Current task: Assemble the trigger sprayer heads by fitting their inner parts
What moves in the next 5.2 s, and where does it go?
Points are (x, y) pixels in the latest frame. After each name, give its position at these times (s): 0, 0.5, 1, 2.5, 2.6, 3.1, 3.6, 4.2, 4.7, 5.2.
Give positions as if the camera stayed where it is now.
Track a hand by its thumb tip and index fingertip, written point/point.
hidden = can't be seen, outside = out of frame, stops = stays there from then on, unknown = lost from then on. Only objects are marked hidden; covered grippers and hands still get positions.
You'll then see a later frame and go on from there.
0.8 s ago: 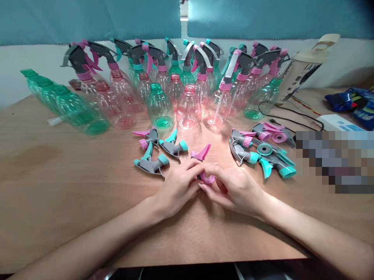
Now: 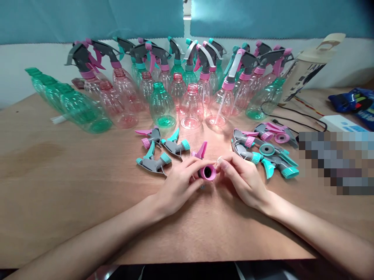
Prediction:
small white gasket: (220, 161) (220, 155) (210, 175) (208, 176) (208, 174) (210, 176) hidden hidden hidden (210, 173)
left hand: (206, 178)/(216, 165) (201, 176)/(211, 161) (208, 181)/(215, 167) (201, 175)/(218, 160) (203, 175)/(214, 158) (212, 183)/(210, 176) (209, 184)/(215, 171) (207, 181)/(212, 169) (207, 180)/(212, 165) (211, 183)/(214, 167)
right hand: (220, 165)/(217, 170) (223, 158)/(220, 162) (211, 177)/(217, 184) (217, 180)/(211, 171) (216, 180)/(210, 172) (214, 181)/(210, 175) (215, 180)/(210, 176) (213, 175)/(209, 172) (217, 178)/(210, 174) (222, 169)/(222, 171)

